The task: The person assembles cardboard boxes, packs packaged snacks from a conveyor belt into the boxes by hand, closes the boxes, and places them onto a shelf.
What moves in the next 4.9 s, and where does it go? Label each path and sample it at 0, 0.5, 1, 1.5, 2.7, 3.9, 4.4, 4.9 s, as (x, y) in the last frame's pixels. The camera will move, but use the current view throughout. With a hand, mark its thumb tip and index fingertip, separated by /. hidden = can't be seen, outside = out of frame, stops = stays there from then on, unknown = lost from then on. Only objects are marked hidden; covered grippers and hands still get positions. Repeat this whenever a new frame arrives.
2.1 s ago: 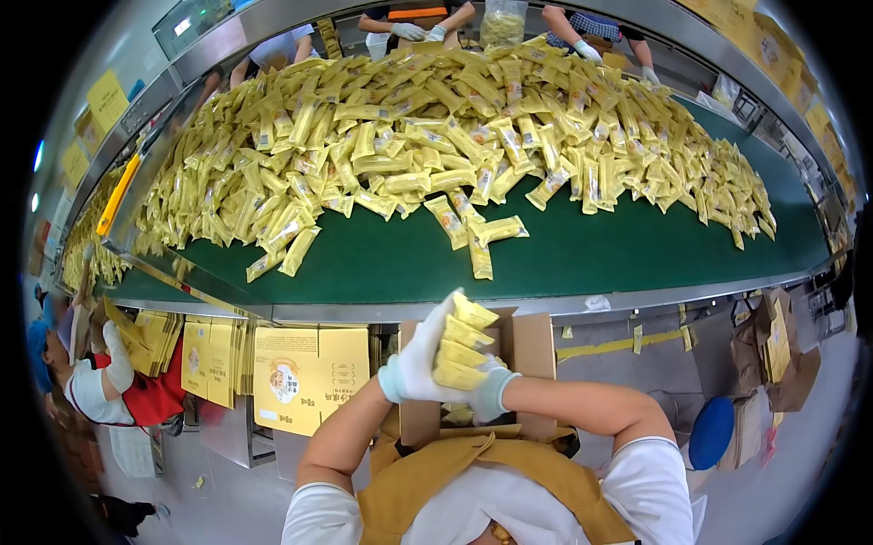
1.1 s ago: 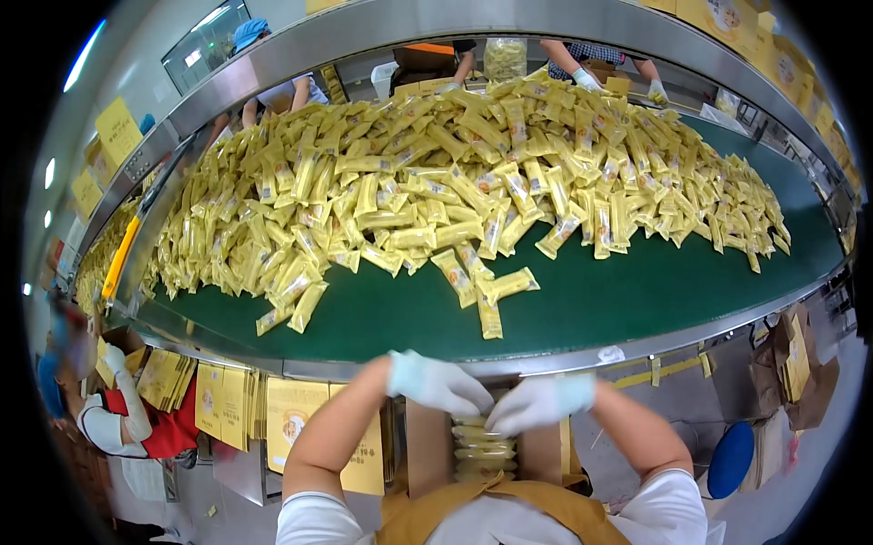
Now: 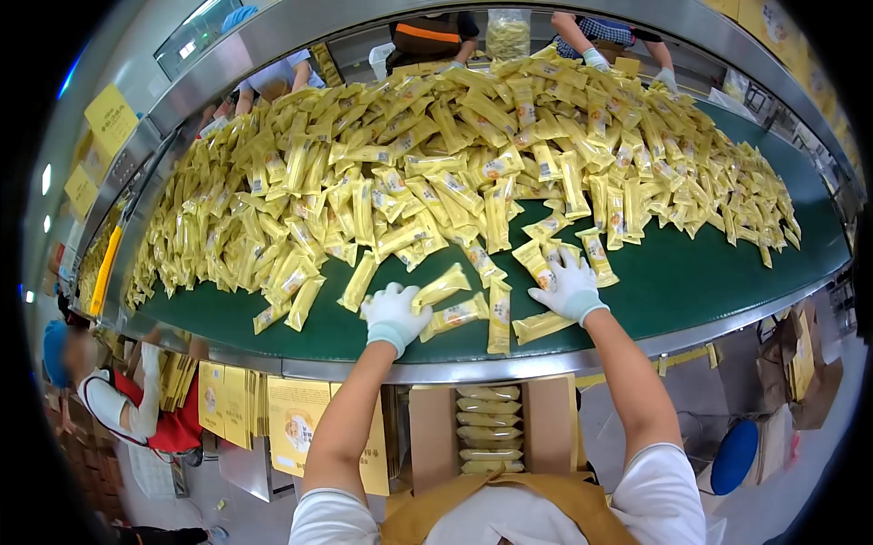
bunch of yellow snack packets: (420, 308) (385, 342) (397, 319) (438, 272) (423, 292) (396, 289) (399, 303) (458, 390)
bunch of yellow snack packets: (543, 267) (570, 298) (566, 274) (574, 256) (562, 242) (532, 304) (556, 299) (476, 452)
left hand: (428, 309)/(416, 292) (397, 377)/(388, 316) (405, 347)/(393, 327) (443, 302)/(423, 286) (435, 323)/(406, 290) (407, 318)/(373, 281) (413, 332)/(366, 283) (462, 461)/(457, 361)
right hand: (534, 294)/(550, 259) (581, 331)/(583, 295) (577, 313)/(590, 294) (575, 291)/(590, 278) (551, 257)/(562, 253) (530, 349)/(547, 300) (553, 346)/(578, 277) (498, 474)/(471, 440)

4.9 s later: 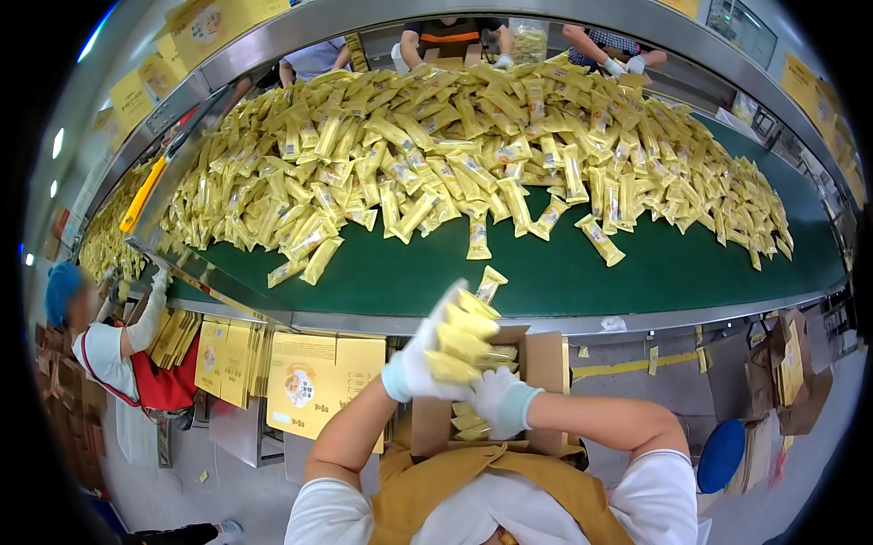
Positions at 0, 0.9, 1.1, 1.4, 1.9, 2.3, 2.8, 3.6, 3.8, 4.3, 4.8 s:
bunch of yellow snack packets: (462, 338) (486, 368) (487, 360) stops
bunch of yellow snack packets: hidden hidden hidden hidden (422, 243) (416, 263) (437, 245) (462, 275) (433, 264) (435, 275) (455, 303)
bunch of yellow snack packets: hidden hidden hidden hidden (532, 239) (568, 267) (525, 241) (545, 267) (547, 274) (549, 284) (475, 407)
left hand: (469, 381)/(467, 298) (480, 370)/(496, 348) (451, 235)/(441, 216) (455, 220)/(433, 184) (447, 271)/(458, 238) (421, 283)/(409, 250) (449, 267)/(440, 243) (452, 292)/(443, 273) (428, 282)/(422, 259) (435, 294)/(425, 259) (456, 334)/(436, 274)
right hand: (495, 424)/(471, 389) (513, 402)/(503, 386) (547, 251)/(548, 238) (491, 214)/(503, 181) (518, 261)/(520, 239) (573, 286)/(580, 254) (532, 259)/(538, 245) (564, 274)/(560, 260) (550, 293)/(556, 257) (550, 306)/(554, 257) (496, 427)/(477, 379)

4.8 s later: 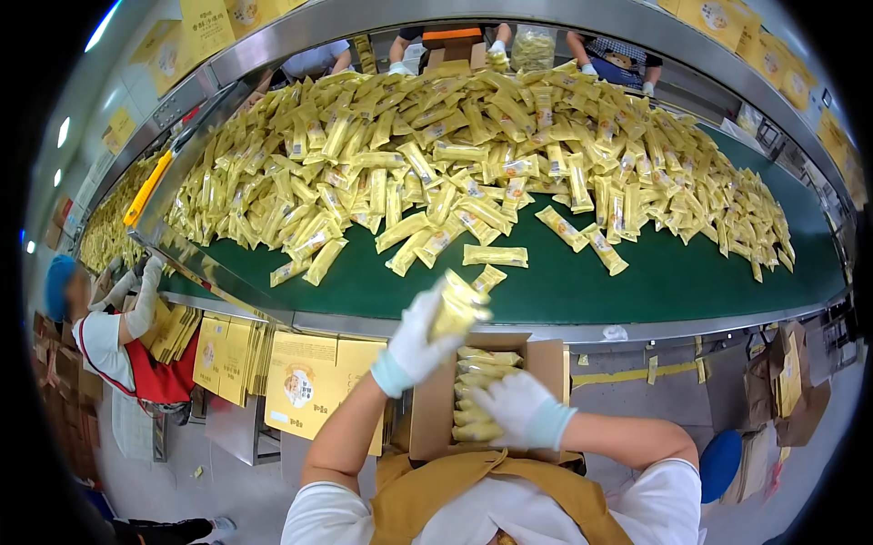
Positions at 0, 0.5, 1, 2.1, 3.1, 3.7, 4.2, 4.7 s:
yellow cardboard box: (488, 395) (488, 395) (488, 395) (526, 287) (440, 26) hidden hidden hidden
yellow cardboard box: hidden hidden hidden (493, 407) (493, 407) (494, 396) (533, 399) (548, 401)
bunch of yellow snack packets: (460, 308) (499, 376) (490, 371) hidden hidden hidden hidden hidden
bunch of yellow snack packets: (476, 413) (473, 444) (505, 429) hidden hidden hidden hidden hidden
left hand: (460, 339)/(441, 278) (495, 404)/(508, 364) (508, 451)/(505, 387) (491, 344)/(448, 301) (439, 115)/(440, 90) (448, 375)/(418, 364) (433, 441)/(476, 427) (471, 483)/(488, 462)
right hand: (496, 433)/(479, 385) (482, 454)/(478, 421) (523, 375)/(534, 362) (609, 291)/(617, 308) (509, 68)/(510, 41) (552, 363)/(573, 362) (633, 363)/(646, 339) (599, 380)/(607, 356)

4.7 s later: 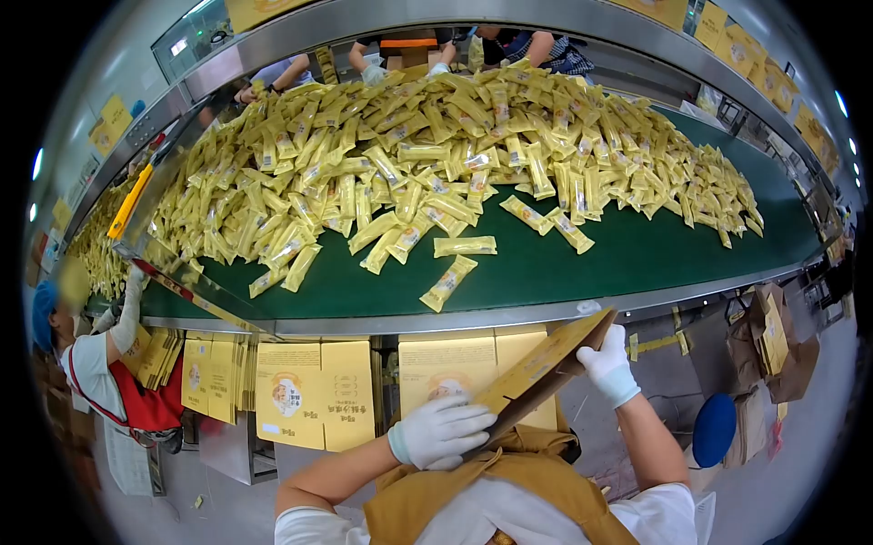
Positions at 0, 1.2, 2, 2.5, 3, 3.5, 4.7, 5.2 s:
yellow cardboard box: (532, 377) (493, 365) (497, 399) (490, 393) (466, 380) (476, 292) stops
yellow snack packet: (449, 283) (449, 283) (449, 283) (449, 283) (449, 283) (449, 283) (465, 316) (457, 306)
left hand: (468, 459)/(482, 437) (475, 415)/(480, 338) (444, 382)/(462, 376) (444, 380)/(452, 381) (428, 381)/(428, 382) (401, 274)/(388, 247) (450, 305)/(472, 293) (438, 307)/(451, 284)
right hand: (579, 349)/(583, 326) (564, 337)/(553, 324) (539, 387)/(545, 369) (522, 394)/(531, 376) (515, 385)/(522, 370) (539, 242)/(544, 221) (555, 270)/(559, 248) (462, 351)/(435, 311)

